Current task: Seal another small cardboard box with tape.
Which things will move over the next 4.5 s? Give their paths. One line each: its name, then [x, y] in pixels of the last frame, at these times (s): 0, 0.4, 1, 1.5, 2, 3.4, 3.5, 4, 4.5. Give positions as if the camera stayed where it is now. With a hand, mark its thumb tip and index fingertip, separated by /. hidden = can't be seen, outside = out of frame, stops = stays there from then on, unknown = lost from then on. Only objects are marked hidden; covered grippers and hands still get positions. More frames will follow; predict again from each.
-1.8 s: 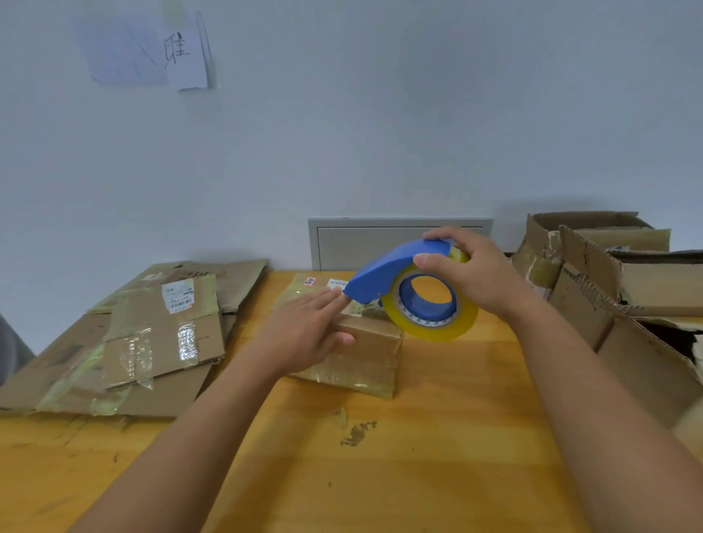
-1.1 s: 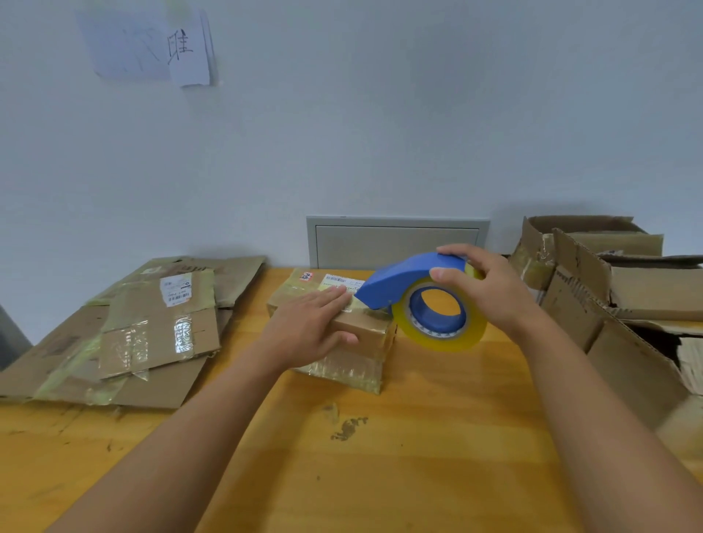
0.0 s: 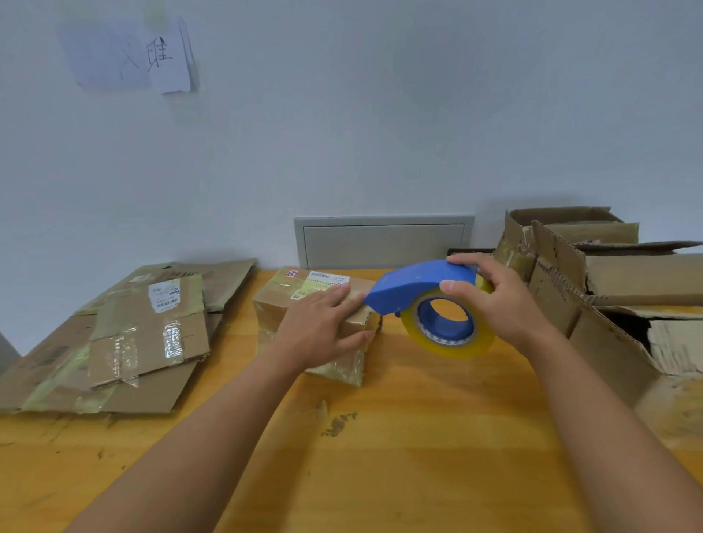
blue tape dispenser with tape roll: [435, 304] [434, 310] [424, 318] [434, 328] [447, 335] [433, 322] stops
small cardboard box with yellow-white label: [316, 319] [317, 316] [317, 308] [319, 306] [320, 303] [321, 299] [321, 299] [321, 296] [324, 294]
left hand: [370, 331]/[365, 287] [371, 326]/[373, 287] [358, 317]/[366, 285] [356, 318]/[366, 286] [364, 294]/[367, 292] [365, 300]/[363, 301] [364, 299]/[363, 300] [361, 304]/[358, 291] [357, 304]/[348, 277]
right hand: [442, 281]/[445, 260] [444, 291]/[446, 267] [431, 307]/[442, 281] [430, 307]/[436, 288] [438, 305]/[455, 293] [427, 317]/[463, 302] stops

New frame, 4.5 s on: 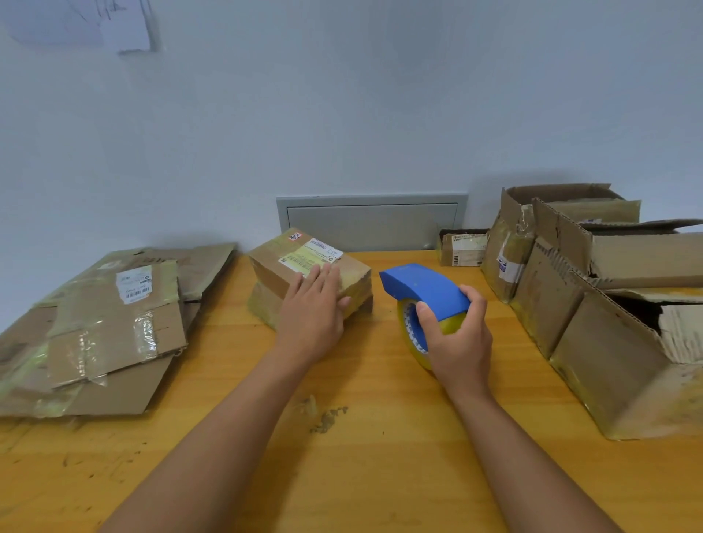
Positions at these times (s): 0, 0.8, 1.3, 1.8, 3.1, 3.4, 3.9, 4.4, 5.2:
blue tape dispenser with tape roll: [426, 308] [424, 309] [435, 284] [387, 268] [407, 279] [409, 273] [407, 273] [403, 279] [372, 293]
small cardboard box with yellow-white label: [310, 280] [334, 274] [332, 276] [330, 281] [330, 281] [330, 281] [330, 281] [329, 279] [305, 281]
left hand: [345, 291]/[336, 261] [327, 303]/[330, 273] [339, 303]/[334, 264] [317, 239]/[349, 262] [287, 280]/[285, 287] [294, 280]/[292, 292] [298, 284]/[287, 296] [328, 316]/[318, 286] [306, 318]/[307, 281]
right hand: [422, 304]/[459, 287] [425, 303]/[461, 282] [444, 282]/[477, 260] [422, 249]/[428, 220] [418, 256]/[420, 222] [414, 249]/[417, 215] [419, 244]/[412, 219] [421, 252]/[415, 229] [382, 265]/[385, 243]

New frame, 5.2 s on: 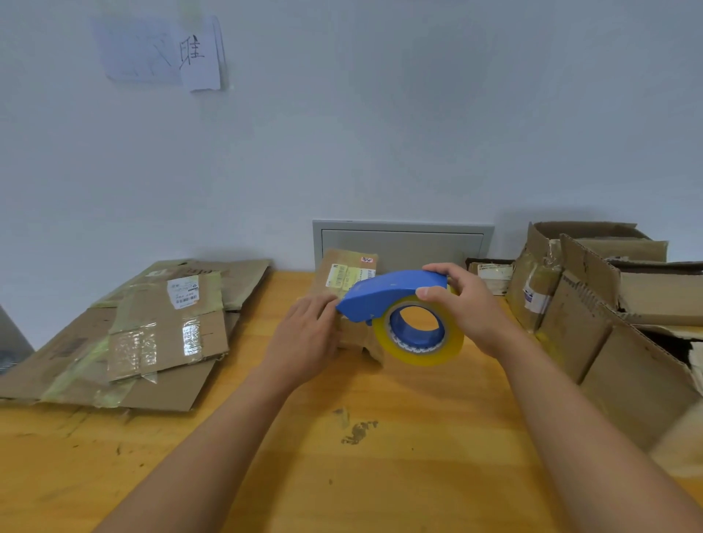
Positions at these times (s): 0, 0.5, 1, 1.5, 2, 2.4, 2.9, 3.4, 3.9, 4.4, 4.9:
blue tape dispenser with tape roll: [408, 313] [406, 313] [417, 312] [430, 313] [438, 313] [428, 314] [441, 301] [427, 320] stops
left hand: [341, 333]/[344, 298] [345, 328]/[345, 301] [353, 325]/[349, 307] [341, 323]/[337, 308] [340, 322]/[333, 307] [338, 324]/[336, 311] [348, 330]/[350, 309] [378, 307]/[353, 306] [372, 309]/[351, 308] [376, 313]/[347, 309] [363, 322]/[344, 311]
right hand: [418, 288]/[421, 268] [423, 286]/[422, 270] [440, 284]/[433, 269] [448, 295]/[439, 270] [446, 302]/[434, 273] [412, 286]/[412, 278] [446, 272]/[467, 262] [425, 314]/[458, 299] [429, 321]/[462, 305] stops

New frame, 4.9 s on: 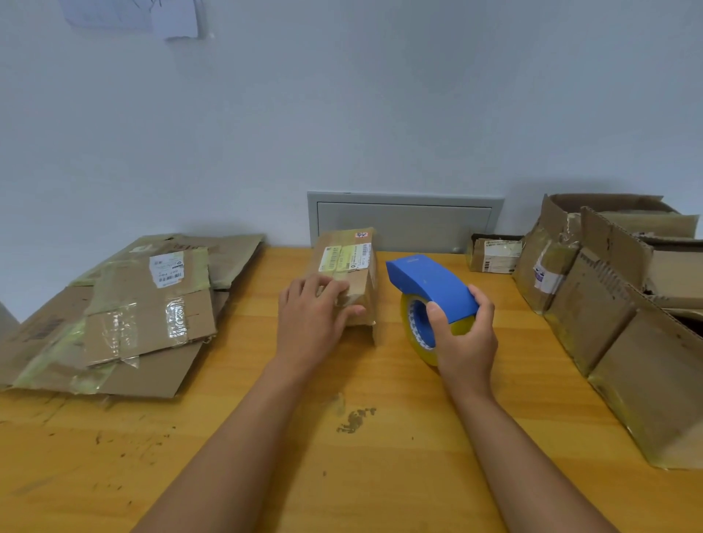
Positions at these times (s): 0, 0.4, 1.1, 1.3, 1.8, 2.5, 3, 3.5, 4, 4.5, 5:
blue tape dispenser with tape roll: [432, 302] [430, 301] [431, 301] [432, 301] [430, 301] [392, 254] [367, 259] [372, 260] [374, 260] [373, 265] [376, 266]
small cardboard box with yellow-white label: [343, 277] [343, 277] [344, 277] [339, 278] [331, 283] [339, 297] [340, 299] [343, 299] [344, 300] [350, 307] [352, 308]
left hand: [361, 303]/[341, 291] [352, 280]/[345, 282] [362, 303]/[347, 285] [347, 297]/[338, 286] [324, 302]/[325, 287] [341, 314]/[341, 303] [349, 326]/[340, 306] [333, 326]/[333, 305] [321, 329]/[330, 304] [349, 337]/[352, 313] [335, 329]/[352, 313]
right hand: [434, 305]/[467, 284] [435, 304]/[468, 284] [434, 305]/[468, 284] [435, 305]/[468, 285] [436, 305]/[466, 284] [401, 254]/[433, 234] [373, 249]/[401, 227] [384, 258]/[409, 236] [388, 255]/[413, 236] stops

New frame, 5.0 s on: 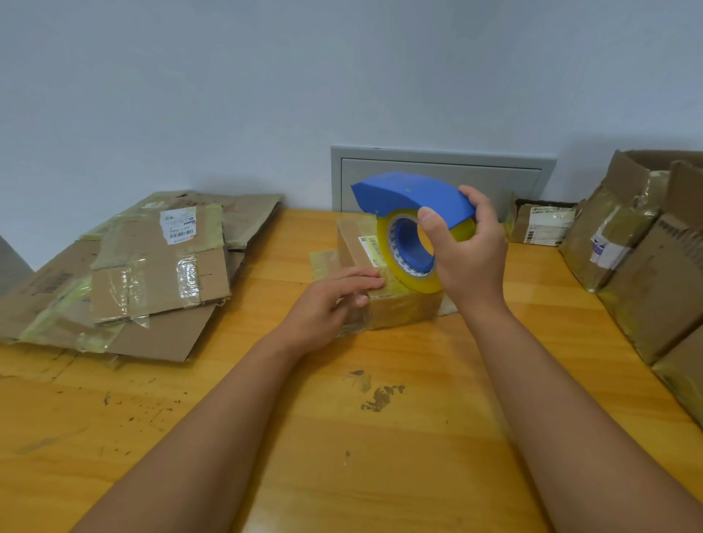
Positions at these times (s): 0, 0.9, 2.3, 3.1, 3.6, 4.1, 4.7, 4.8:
blue tape dispenser with tape roll: [413, 225] [445, 215] [466, 245] stops
small cardboard box with yellow-white label: [381, 275] [374, 262] [354, 281] [382, 274] [383, 267] stops
left hand: [361, 296]/[380, 279] [348, 298]/[363, 274] [359, 279]/[373, 261] [366, 298]/[375, 273] [363, 291]/[368, 261] [359, 285]/[369, 265] [354, 288]/[369, 263] [353, 288]/[371, 264]
right hand: [431, 207]/[459, 187] [457, 201]/[493, 183] [471, 237]/[508, 224] stops

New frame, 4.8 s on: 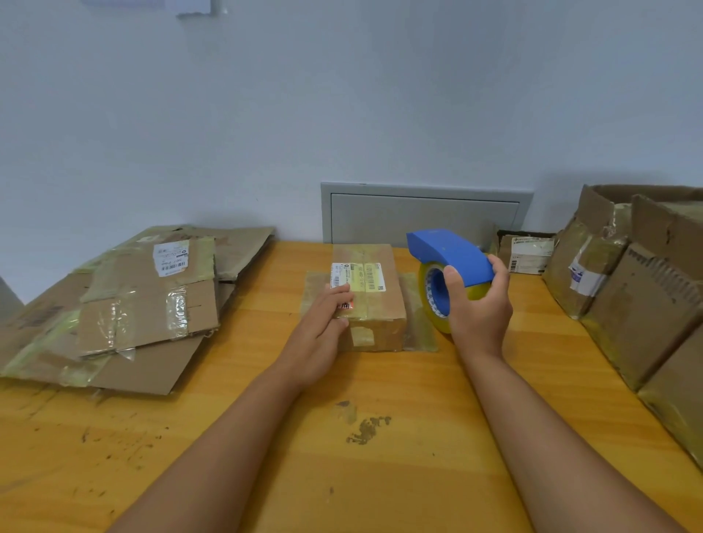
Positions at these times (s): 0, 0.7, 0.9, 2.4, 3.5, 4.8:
blue tape dispenser with tape roll: [450, 275] [443, 286] [449, 284] [477, 309] [467, 331] [492, 337]
left hand: [340, 318]/[357, 294] [359, 314]/[360, 292] [331, 244]/[360, 272] [330, 295]/[328, 302] [366, 361]/[373, 319] [371, 355]/[390, 310]
right hand: [451, 267]/[487, 254] [493, 266]/[489, 230] [504, 259]/[492, 224] [505, 290]/[488, 243] [488, 300]/[471, 267] [468, 301]/[468, 294]

